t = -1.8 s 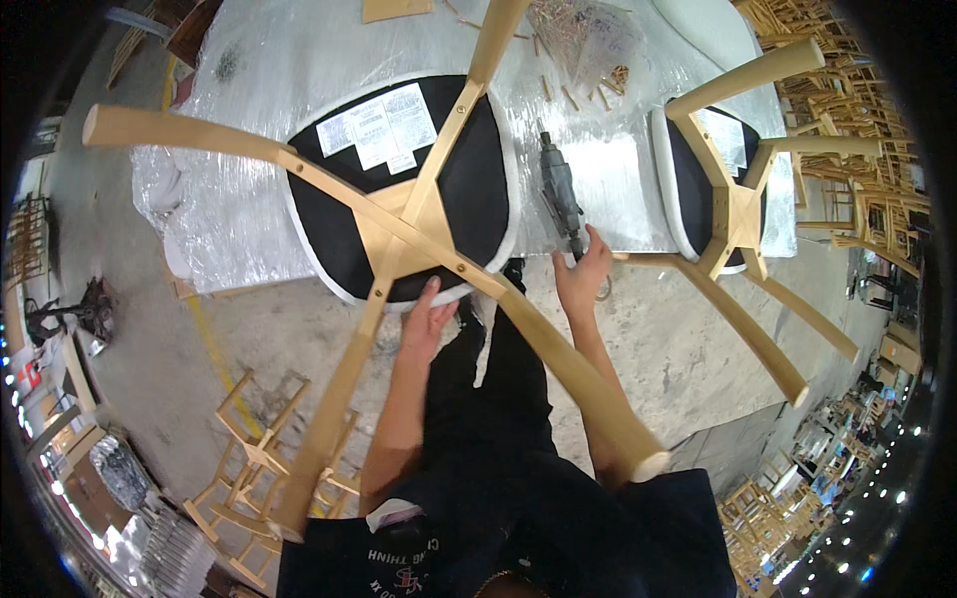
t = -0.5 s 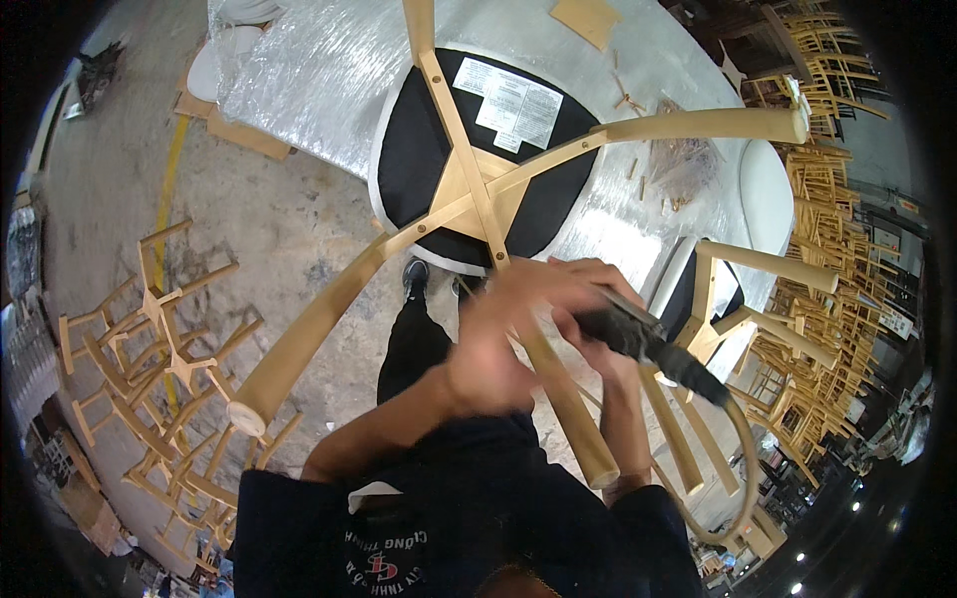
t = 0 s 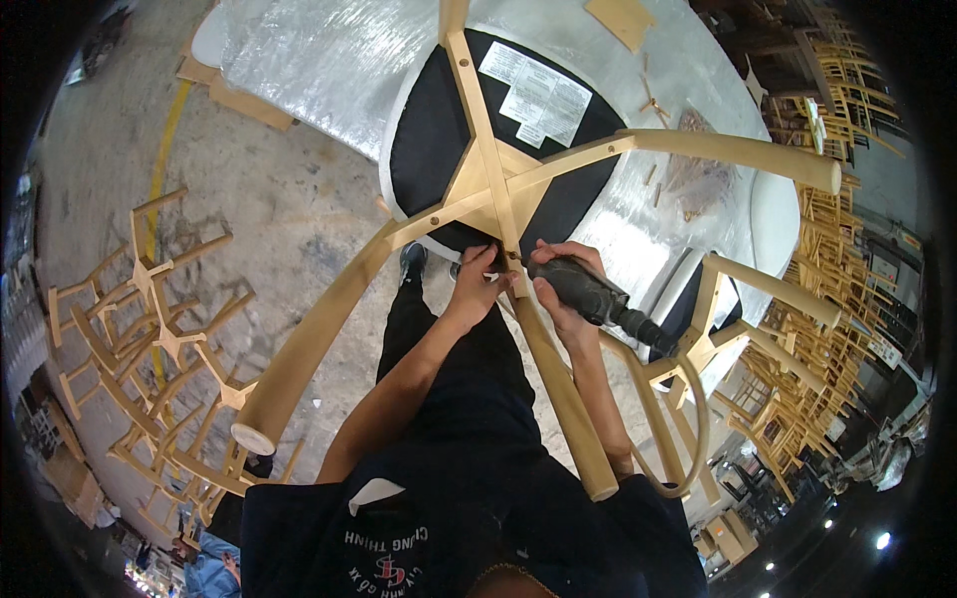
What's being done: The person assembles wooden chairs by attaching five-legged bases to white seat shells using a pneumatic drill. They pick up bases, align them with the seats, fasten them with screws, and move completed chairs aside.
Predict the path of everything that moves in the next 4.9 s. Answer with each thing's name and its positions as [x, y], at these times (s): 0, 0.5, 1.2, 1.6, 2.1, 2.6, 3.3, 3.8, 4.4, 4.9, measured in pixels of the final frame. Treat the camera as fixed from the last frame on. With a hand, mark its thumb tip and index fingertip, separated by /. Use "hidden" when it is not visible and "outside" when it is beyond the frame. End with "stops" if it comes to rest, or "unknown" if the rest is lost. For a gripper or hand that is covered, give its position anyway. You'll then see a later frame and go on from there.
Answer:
wooden chair with white padded seat: [498, 190] [498, 190] [497, 191] [489, 172] [492, 184] [487, 183] [496, 182] [488, 173] stops
black pneumatic drill: [583, 293] [550, 315] [550, 310] [543, 321] [696, 204] [672, 156] [684, 159] [511, 219] [479, 270] [479, 273]
left hand: [518, 275]/[501, 241] [516, 275]/[503, 243] [509, 277]/[503, 253] [561, 171]/[558, 154] [568, 173]/[561, 148] [570, 171]/[561, 148] [571, 162]/[569, 150] [552, 159]/[546, 152] [557, 166]/[554, 158] [560, 165]/[557, 156]
right hand: [533, 279]/[554, 248] [517, 297]/[519, 265] [516, 294]/[521, 264] [520, 310]/[519, 269] [664, 174]/[692, 163] [633, 147]/[649, 122] [640, 148]/[660, 124] [459, 237]/[457, 199] [442, 268]/[423, 238] [441, 275]/[428, 236]

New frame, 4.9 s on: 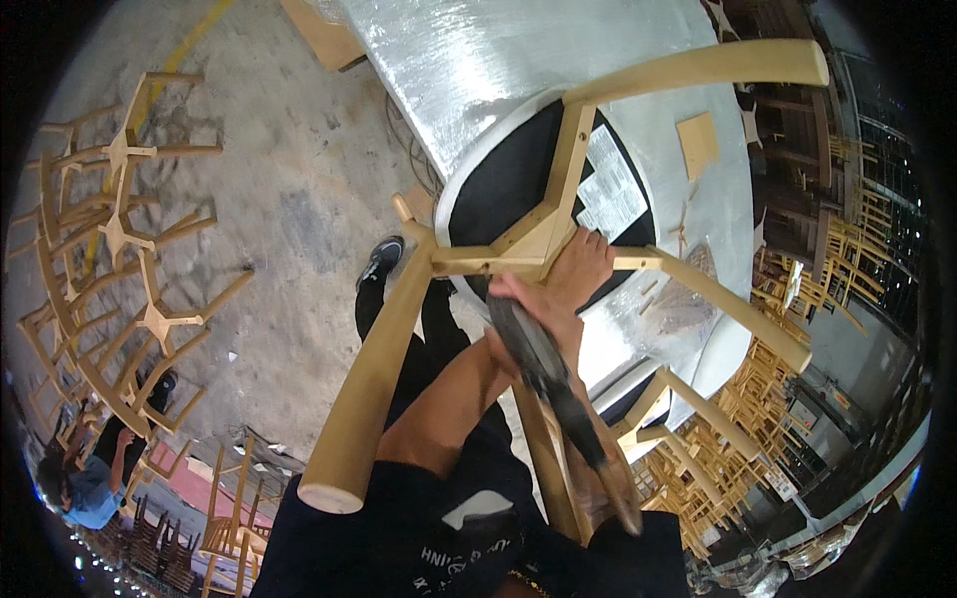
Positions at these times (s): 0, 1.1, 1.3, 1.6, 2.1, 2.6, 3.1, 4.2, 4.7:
wooden chair with white padded seat: [541, 239] [534, 252] [536, 253] [534, 251] [535, 239] [565, 241] [579, 276] [388, 561] [279, 595]
black pneumatic drill: [531, 347] [638, 144] [654, 149] [653, 142] [604, 94] [670, 320] [602, 373] stops
left hand: [599, 259]/[599, 250] [598, 257]/[599, 250] [598, 258]/[600, 250] [595, 259]/[597, 250] [593, 254]/[599, 239] [571, 257]/[580, 242] [555, 309]/[579, 284] outside outside
right hand: [494, 333]/[502, 294] [597, 141]/[612, 104] [605, 136]/[621, 111] [607, 128]/[624, 112] [596, 113]/[621, 89] [685, 310]/[750, 264] [626, 374]/[618, 356] [313, 521]/[324, 510] [255, 566]/[255, 562]

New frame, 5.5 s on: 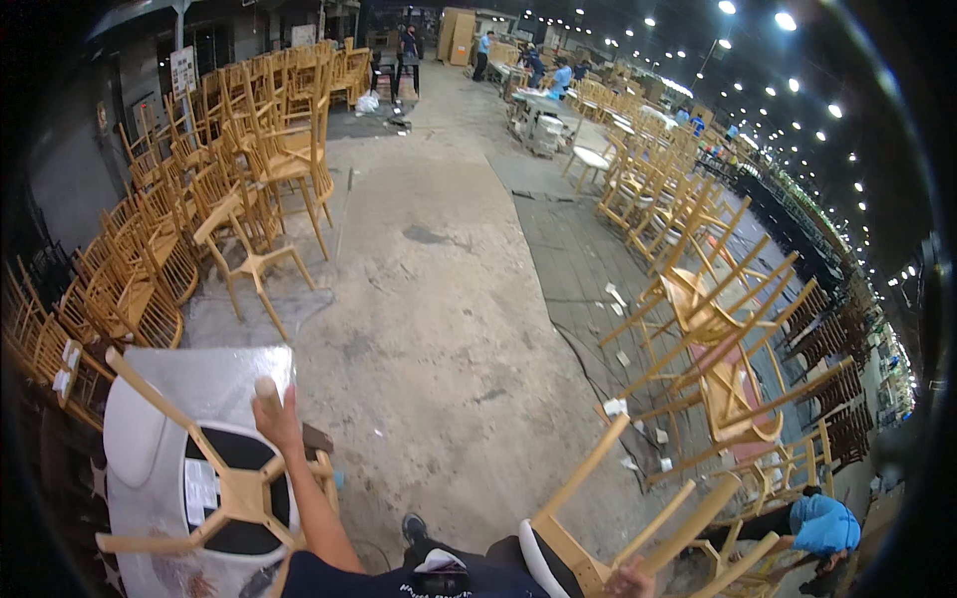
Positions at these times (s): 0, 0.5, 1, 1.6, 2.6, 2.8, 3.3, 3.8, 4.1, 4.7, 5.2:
wooden chair with white padded seat: [586, 565] [534, 443] [535, 283] [549, 228] [547, 161] [549, 156] [581, 145] [599, 147] [588, 146] stops
wooden chair with white padded seat: [244, 493] [227, 438] [289, 305] [365, 172] [464, 107] [475, 103] [498, 86] [527, 98] [530, 91] [547, 99] [536, 93]
left hand: [290, 382]/[263, 379] [192, 351]/[198, 361] [307, 197]/[309, 204] [403, 100]/[404, 104] [482, 70]/[481, 72] [491, 69]/[490, 71] [514, 61]/[514, 62] [539, 79]/[538, 80] [549, 81]/[548, 81] [567, 89]/[566, 90] [554, 86]/[553, 86]
right hand: [626, 567]/[627, 564] [566, 384]/[571, 386] [551, 226]/[556, 227] [555, 169]/[559, 170] [561, 121]/[561, 123] [569, 119]/[569, 121] [584, 112]/[583, 112] [584, 115]/[585, 116] [575, 117]/[577, 117] [576, 118]/[577, 117] [567, 117]/[569, 120]

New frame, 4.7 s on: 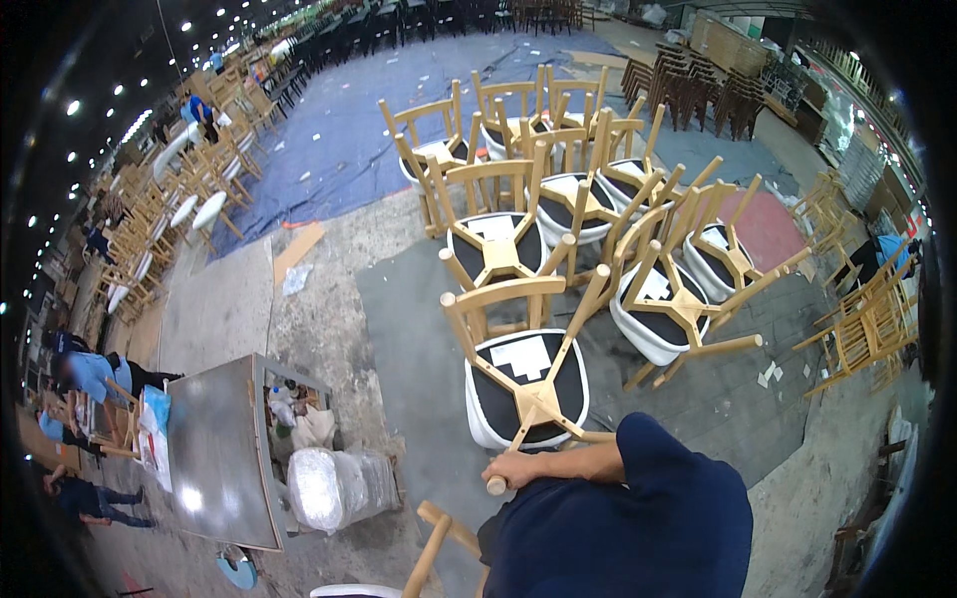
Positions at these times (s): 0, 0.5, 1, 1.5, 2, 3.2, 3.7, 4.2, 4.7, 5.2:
wooden chair with white padded seat: [366, 592] outside outside outside outside [696, 580] [704, 541] [734, 527] [769, 532] hidden
left hand: [344, 566]/[346, 569] outside outside unknown
right hand: [505, 488]/[491, 484] [519, 532]/[522, 516] outside outside outside [699, 573]/[702, 573] [729, 507]/[728, 500] [734, 584]/[732, 583] outside [822, 552]/[819, 552]

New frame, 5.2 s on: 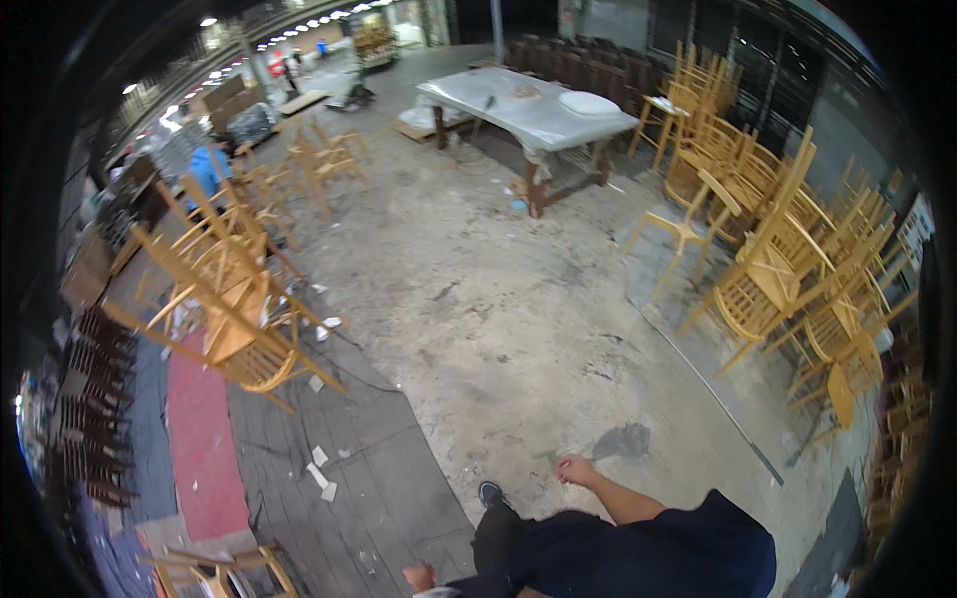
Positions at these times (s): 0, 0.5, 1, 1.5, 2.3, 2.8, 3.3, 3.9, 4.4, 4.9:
white seat cushion with black underside: hidden hidden hidden hidden [450, 105] [450, 105] [450, 105] [450, 104] [442, 93] [402, 86]
white seat cushion with black underside: hidden hidden hidden hidden hidden hidden hidden hidden [431, 74] [411, 68]
left hand: [423, 547]/[430, 552] [415, 291]/[417, 298] [418, 256]/[418, 267] [390, 127]/[389, 131] [371, 116]/[371, 119] [385, 87]/[386, 89] [422, 91]/[420, 94] [439, 92]/[438, 100] [437, 81]/[432, 88] [407, 81]/[403, 78]
right hand: [553, 470]/[552, 467] [547, 408]/[544, 405] [495, 185]/[494, 187] [464, 174]/[467, 179] [410, 104]/[410, 107] [428, 83]/[429, 82] [446, 83]/[452, 81] stops

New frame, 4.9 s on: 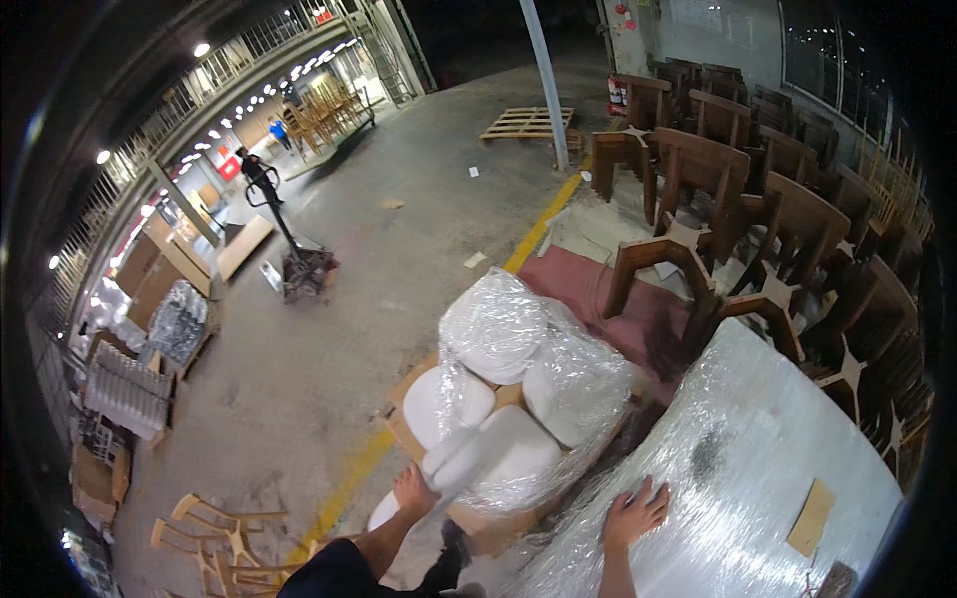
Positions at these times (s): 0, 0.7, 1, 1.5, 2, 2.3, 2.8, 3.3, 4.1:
white seat cushion with black underside: [426, 481] outside outside outside outside outside outside hidden hidden
white seat cushion with black underside: [446, 475] outside hidden hidden hidden hidden hidden hidden hidden
left hand: [445, 489]/[418, 463] outside outside outside outside outside outside unknown
right hand: [628, 496]/[652, 476] outside outside unknown

